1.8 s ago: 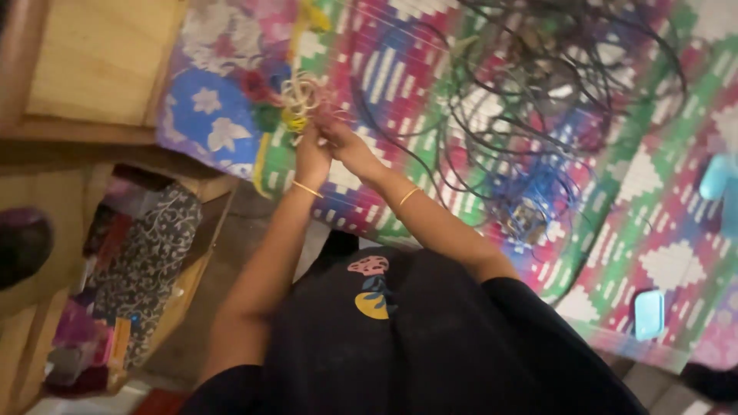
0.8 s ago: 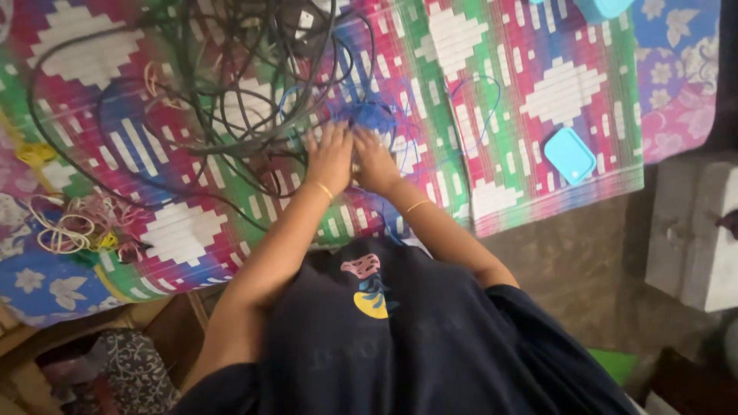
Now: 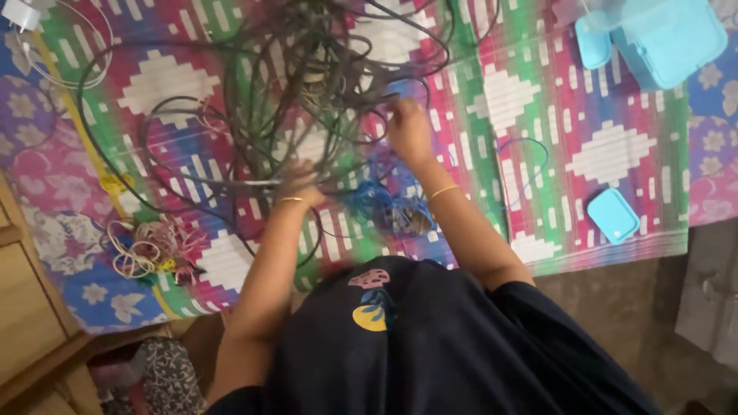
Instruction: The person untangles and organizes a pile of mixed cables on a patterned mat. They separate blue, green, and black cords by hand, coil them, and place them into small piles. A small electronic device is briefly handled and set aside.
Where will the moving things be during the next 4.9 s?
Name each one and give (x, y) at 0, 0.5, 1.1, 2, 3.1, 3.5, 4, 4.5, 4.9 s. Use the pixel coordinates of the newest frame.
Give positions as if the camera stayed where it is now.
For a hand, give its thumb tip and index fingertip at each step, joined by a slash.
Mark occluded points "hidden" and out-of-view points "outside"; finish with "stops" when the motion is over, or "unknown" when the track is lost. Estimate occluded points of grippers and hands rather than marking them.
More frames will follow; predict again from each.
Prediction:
tangle of black cables: (288, 92) (298, 61) (221, 47) (298, 62) (294, 79) stops
blue cord: (367, 198) (367, 198) (367, 198) (367, 198) (353, 158) (348, 188) (368, 211) (339, 217) (300, 267)
loose tangle of thin blue wire: (398, 173) (468, 173) stops
small boxy electronic device: (409, 217) (409, 217) (409, 217) (383, 171) (397, 166) stops
left hand: (322, 191)/(309, 154) (319, 126)/(269, 75) outside (270, 166)/(272, 164) (318, 192)/(321, 172) (344, 182)/(338, 174) (363, 175)/(353, 176) (298, 152)/(297, 145) (287, 155)/(286, 153)
right hand: (387, 121)/(381, 115) (385, 101)/(403, 64) outside (381, 161)/(364, 137) (360, 167)/(353, 155) (360, 180)/(364, 181) (411, 163)/(408, 177) (446, 154)/(443, 178) (400, 174)/(389, 166)

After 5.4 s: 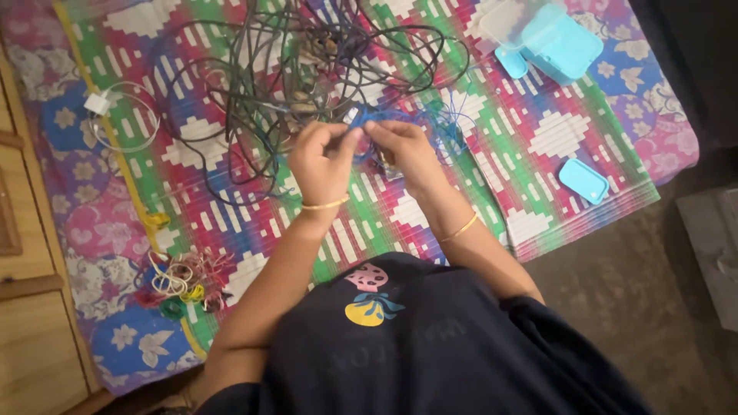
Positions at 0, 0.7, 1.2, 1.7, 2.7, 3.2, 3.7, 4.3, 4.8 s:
blue cord: (366, 121) (370, 103) (370, 83) (368, 98) (425, 102) (409, 101) (407, 90) (399, 82) (385, 87)
left hand: (357, 130)/(346, 130) (366, 113)/(359, 83) (355, 109)/(334, 86) (326, 101)/(310, 78) (344, 85)/(340, 82) (400, 111)/(399, 105) (390, 103)/(389, 96) (344, 75)/(320, 64) (256, 56)/(239, 85)
right hand: (373, 123)/(370, 141) (373, 139)/(376, 126) (429, 65)/(421, 85) (426, 83)/(433, 111) (459, 74)/(460, 94) (445, 75)/(431, 96) (464, 73)/(450, 100) (458, 83)/(466, 73) (467, 97)/(478, 89)

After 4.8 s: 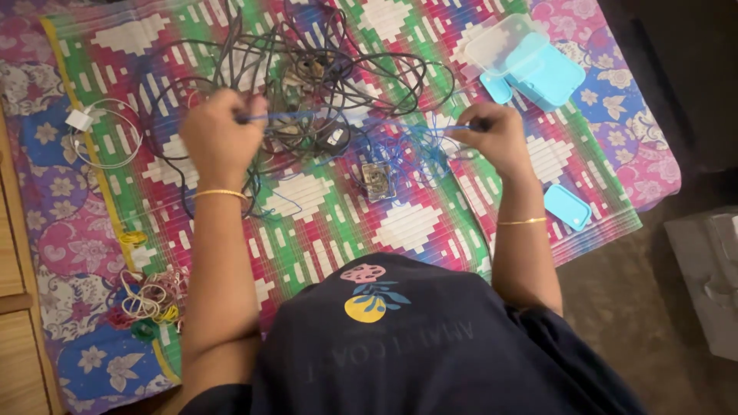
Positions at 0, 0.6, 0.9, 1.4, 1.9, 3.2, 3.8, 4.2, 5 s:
blue cord: (375, 121) (391, 133) (380, 128) (395, 136) (389, 140) (387, 120) (357, 111) (389, 127) (371, 164)
left hand: (254, 89)/(236, 115) (382, 137)/(375, 131) (348, 111)/(351, 121) (314, 104)/(324, 102) (369, 141)/(364, 145) (300, 106)/(311, 93) (295, 80)/(299, 93) (385, 124)/(387, 96) (382, 115)/(366, 137)
right hand: (453, 132)/(463, 126) (404, 125)/(408, 139) (385, 152)/(387, 142) (399, 146)/(396, 137) (408, 139)/(412, 137) (446, 93)/(437, 108) (411, 142)/(412, 163) (383, 139)/(380, 148) (374, 195)/(366, 195)

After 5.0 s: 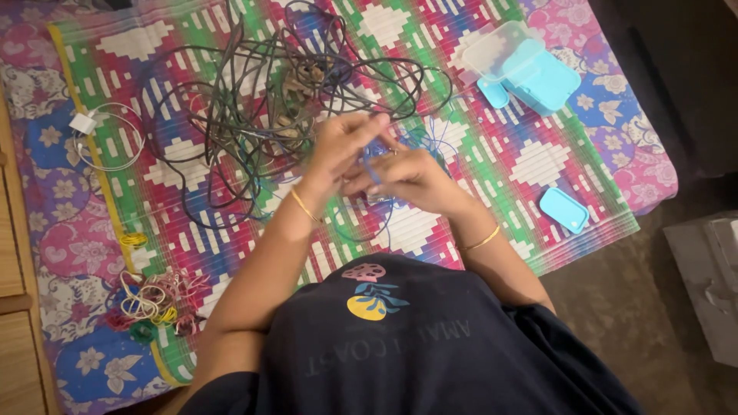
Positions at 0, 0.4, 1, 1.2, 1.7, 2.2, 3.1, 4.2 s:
blue cord: (372, 168) (433, 120) (386, 164) (399, 159) (451, 101) (412, 149) (398, 162) (403, 146)
left hand: (383, 120)/(368, 142) (400, 143)/(397, 154) (377, 163)/(371, 156) (385, 160)/(384, 155) (404, 166)/(409, 155) (394, 142)/(399, 141) (382, 143)/(377, 140) (382, 131)/(387, 137)
right hand: (375, 199)/(367, 198) (454, 106)/(445, 94) (396, 157)/(385, 164) (409, 163)/(388, 178) (452, 110)/(453, 75) (420, 153)/(395, 159) (406, 157)/(387, 176) (418, 137)/(389, 144)

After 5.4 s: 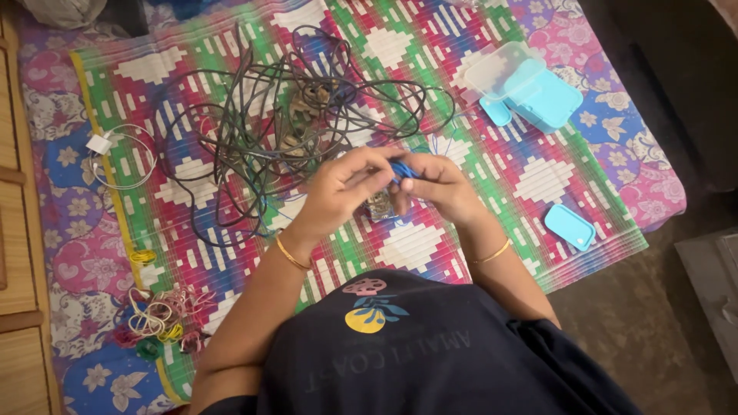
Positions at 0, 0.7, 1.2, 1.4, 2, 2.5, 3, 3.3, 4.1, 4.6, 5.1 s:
blue cord: (402, 171) (397, 179) (386, 160) (381, 163) (368, 170) (404, 170) (388, 167) (385, 169) (376, 172) (379, 156) (385, 165)
left hand: (390, 182)/(392, 178) (388, 163)/(383, 158) (379, 160)/(378, 161) (369, 156)/(371, 161) (370, 164)/(367, 159) (387, 168)/(384, 156) (325, 133)/(328, 143) (354, 153)/(362, 156) (374, 193)/(362, 197) (383, 174)/(372, 140) (370, 172)/(372, 145)
right hand: (407, 183)/(397, 187) (401, 162)/(395, 168) (392, 160)/(382, 161) (386, 156)/(377, 161) (377, 174)/(382, 171) (388, 162)/(391, 151) (392, 166)/(388, 151) (384, 165)/(369, 156) (380, 171)/(372, 162) (388, 160)/(383, 146) (368, 175)/(378, 160)

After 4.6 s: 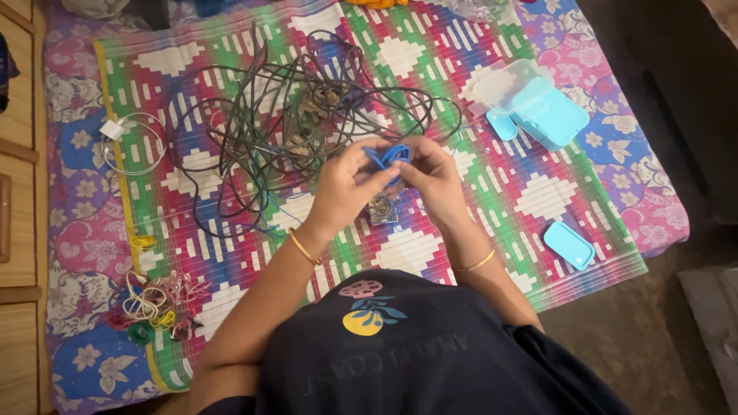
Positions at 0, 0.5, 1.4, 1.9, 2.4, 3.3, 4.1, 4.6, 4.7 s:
blue cord: (391, 158) (396, 167) (406, 177) (404, 171) (397, 166) (374, 166) (383, 164) (384, 172) (386, 171)
left hand: (394, 175)/(385, 141) (381, 173)/(385, 146) (366, 165)/(361, 158) (371, 181)/(362, 172) (386, 184)/(378, 166) (372, 168)/(365, 155) (382, 180)/(367, 162) (367, 175)/(373, 157) (369, 176)/(372, 161)
right hand: (399, 163)/(396, 148) (379, 175)/(390, 161) (405, 164)/(409, 166) (403, 163)/(405, 159) (401, 162)/(398, 155) (380, 192)/(378, 155) (393, 163)/(390, 153) stops

